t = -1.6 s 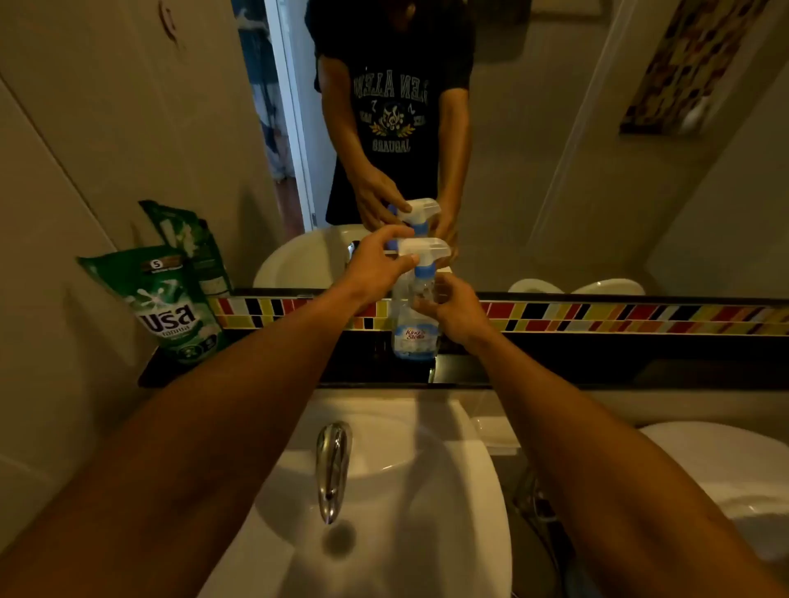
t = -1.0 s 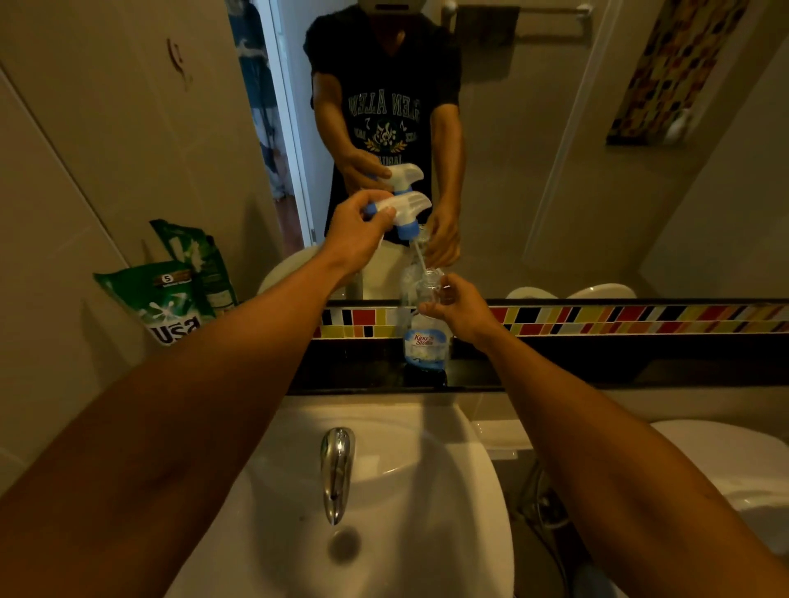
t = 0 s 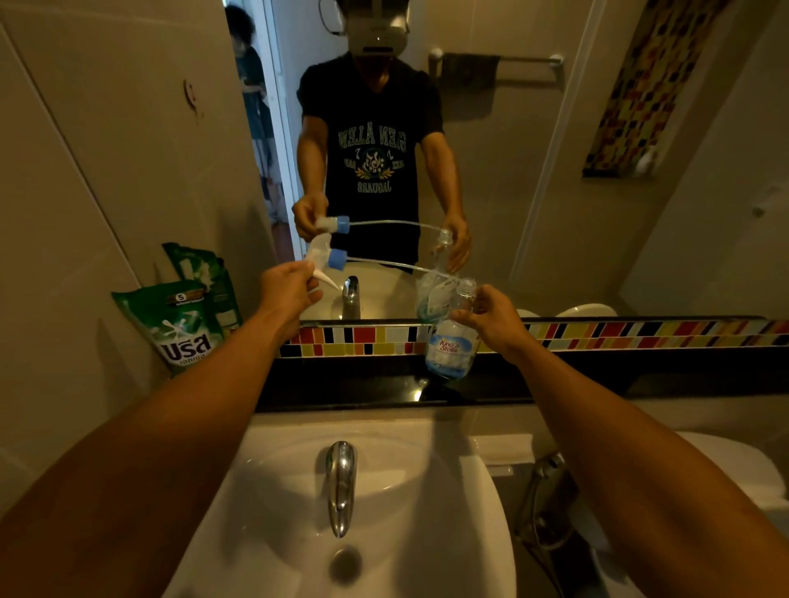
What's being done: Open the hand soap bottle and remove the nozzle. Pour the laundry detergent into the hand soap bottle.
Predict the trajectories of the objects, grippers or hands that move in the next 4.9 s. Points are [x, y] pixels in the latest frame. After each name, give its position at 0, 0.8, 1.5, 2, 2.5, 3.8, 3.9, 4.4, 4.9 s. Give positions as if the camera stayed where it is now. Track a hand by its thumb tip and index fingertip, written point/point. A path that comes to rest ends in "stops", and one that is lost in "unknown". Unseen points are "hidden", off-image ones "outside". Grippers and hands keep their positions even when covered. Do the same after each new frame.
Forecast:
clear soap bottle with blue label: [452, 338] [408, 345] [385, 350] stops
white and blue spray nozzle with tube: [323, 256] [315, 348] [322, 366] [320, 375] [320, 375] [320, 375] hidden hidden hidden
green laundry detergent pouch: [176, 328] [176, 328] [176, 328] [176, 328] [176, 328] [218, 346] [236, 349] [297, 337] [324, 319]
left hand: [310, 265]/[314, 264] [307, 360]/[304, 358] [314, 385]/[311, 380] [313, 384]/[296, 376] [196, 368]/[183, 354] [185, 330]/[186, 332] [204, 332]/[210, 331] [267, 303]/[277, 304] [296, 282]/[302, 281]
right hand: [453, 314]/[461, 299] [408, 322]/[412, 306] [386, 338]/[388, 311] [386, 346]/[399, 329] [263, 358]/[264, 337] [269, 340]/[259, 342] [284, 344]/[276, 344] [325, 358]/[327, 339] [301, 375]/[347, 310]

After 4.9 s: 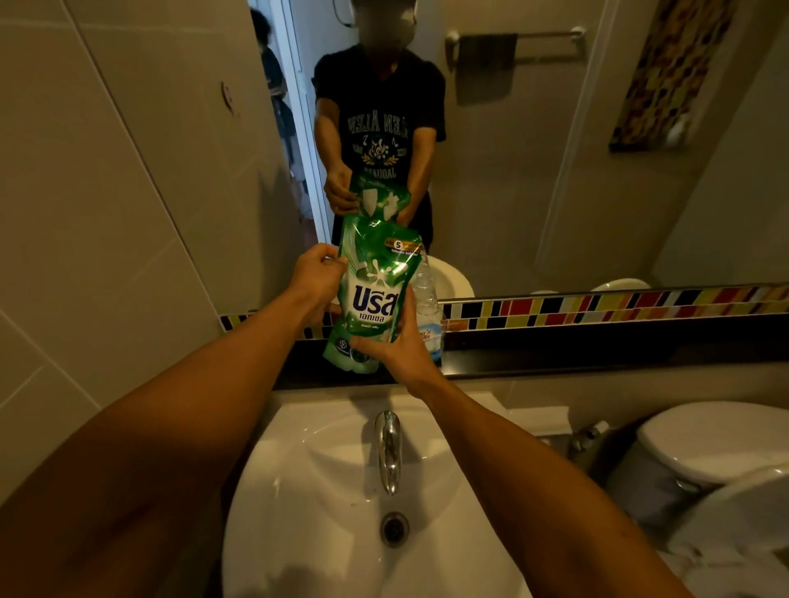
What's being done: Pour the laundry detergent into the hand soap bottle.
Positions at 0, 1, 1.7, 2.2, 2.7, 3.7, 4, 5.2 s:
left hand: [343, 261]/[348, 259] [355, 255]/[354, 241] [358, 249]/[355, 235] [358, 247]/[356, 230] [359, 239]/[357, 223] [361, 238]/[360, 223] stops
right hand: [352, 345]/[390, 285] [356, 338]/[396, 291] [353, 331]/[395, 289] [350, 325]/[392, 285] [349, 320]/[391, 283] [343, 317]/[387, 281] [342, 315]/[387, 279] [338, 312]/[384, 277]

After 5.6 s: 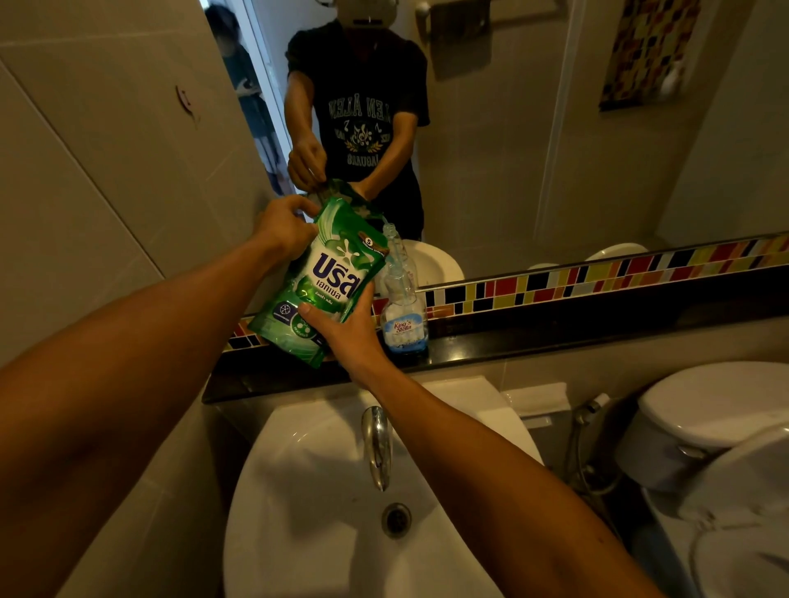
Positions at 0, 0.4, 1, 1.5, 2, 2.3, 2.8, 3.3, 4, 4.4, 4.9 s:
green laundry detergent pouch: [325, 277] [325, 276] [322, 274] [322, 273] [325, 275] [333, 283] [352, 310] [325, 318] [233, 332] [225, 331] [217, 327]
left hand: [317, 226]/[317, 211] [317, 226]/[317, 210] [315, 225]/[316, 208] [315, 224]/[317, 208] [318, 228]/[319, 212] [320, 238]/[319, 222] [319, 280]/[325, 277] [287, 307]/[287, 303] [195, 335]/[192, 331] [190, 338]/[181, 330] [278, 361]/[269, 353]
right hand: [302, 313]/[353, 273] [301, 312]/[353, 272] [296, 309]/[355, 272] [296, 308]/[351, 271] [302, 313]/[350, 273] [308, 322]/[354, 281] [371, 311]/[376, 311] [364, 309]/[357, 313] [269, 315]/[262, 315] [261, 317]/[255, 314] [319, 344]/[325, 325]

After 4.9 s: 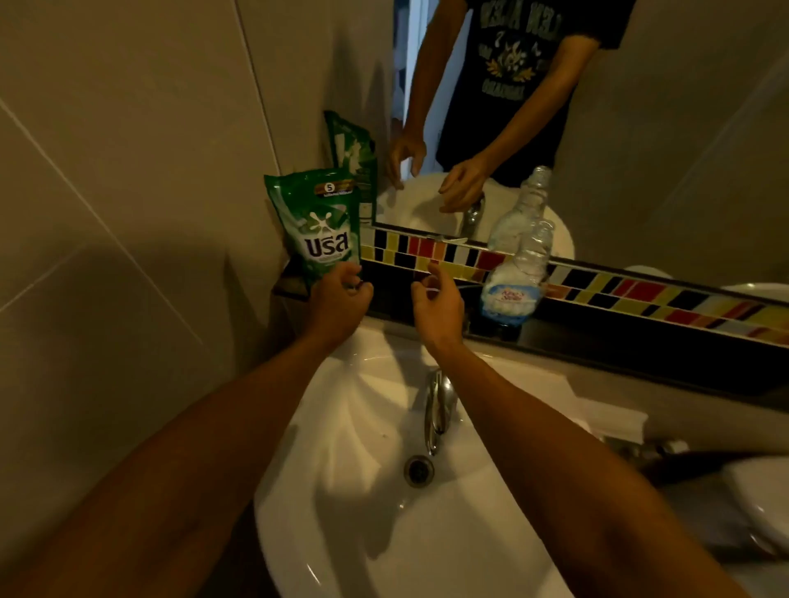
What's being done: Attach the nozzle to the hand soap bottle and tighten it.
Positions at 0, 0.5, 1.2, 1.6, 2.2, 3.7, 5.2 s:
clear soap bottle with blue label: [515, 282] [515, 282] [526, 274] [569, 306] [586, 377] [500, 370] [496, 341]
white and blue spray nozzle with tube: [438, 287] [441, 289] [429, 279] [405, 230] [408, 186] [492, 250] [502, 211]
left hand: [370, 285]/[361, 272] [443, 288]/[431, 283] [430, 282]/[424, 283] [408, 234]/[404, 232] [406, 195]/[406, 181] [484, 271]/[494, 224] [511, 244]/[501, 185]
right hand: [417, 283]/[429, 263] [528, 273]/[568, 251] [538, 255]/[544, 232] [579, 278]/[584, 255] [575, 348]/[588, 315] [486, 334]/[491, 293] [480, 295]/[497, 258]

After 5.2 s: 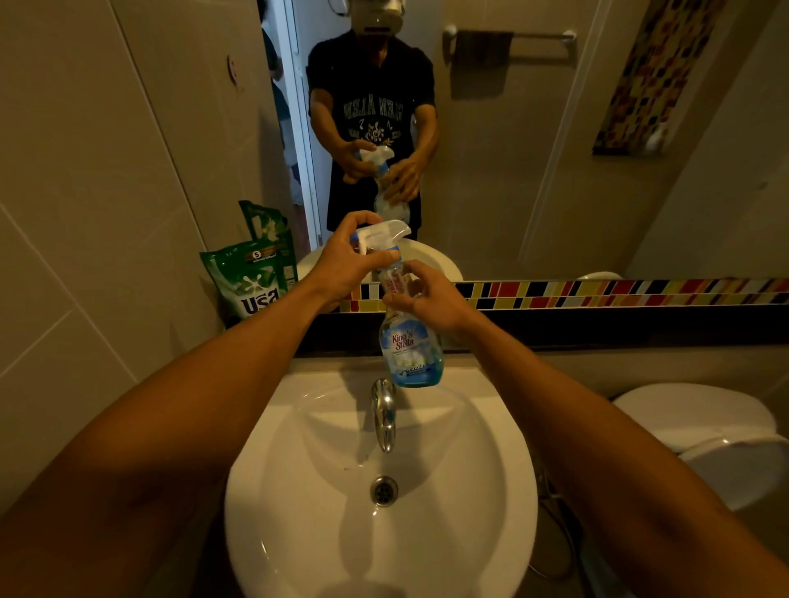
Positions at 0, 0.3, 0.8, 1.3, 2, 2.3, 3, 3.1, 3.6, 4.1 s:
clear soap bottle with blue label: [408, 333] [410, 335] [407, 339] [407, 338] [403, 339] [401, 339] [411, 340] [416, 333] [451, 298] [460, 294]
white and blue spray nozzle with tube: [383, 238] [386, 241] [384, 243] [384, 241] [380, 242] [376, 242] [396, 251] [405, 250] [452, 238] [461, 240]
left hand: [395, 257]/[380, 224] [392, 259]/[382, 226] [395, 257]/[379, 227] [398, 259]/[378, 226] [392, 262]/[374, 227] [392, 261]/[372, 229] [407, 270]/[394, 230] [406, 273]/[386, 222] [431, 319]/[431, 306] [445, 313]/[446, 300]
right hand: [385, 297]/[391, 272] [387, 299]/[392, 275] [385, 301]/[389, 277] [387, 299]/[388, 273] [383, 301]/[385, 274] [379, 301]/[380, 272] [400, 308]/[397, 285] [406, 305]/[404, 284] [447, 278]/[448, 256] [456, 276]/[457, 255]

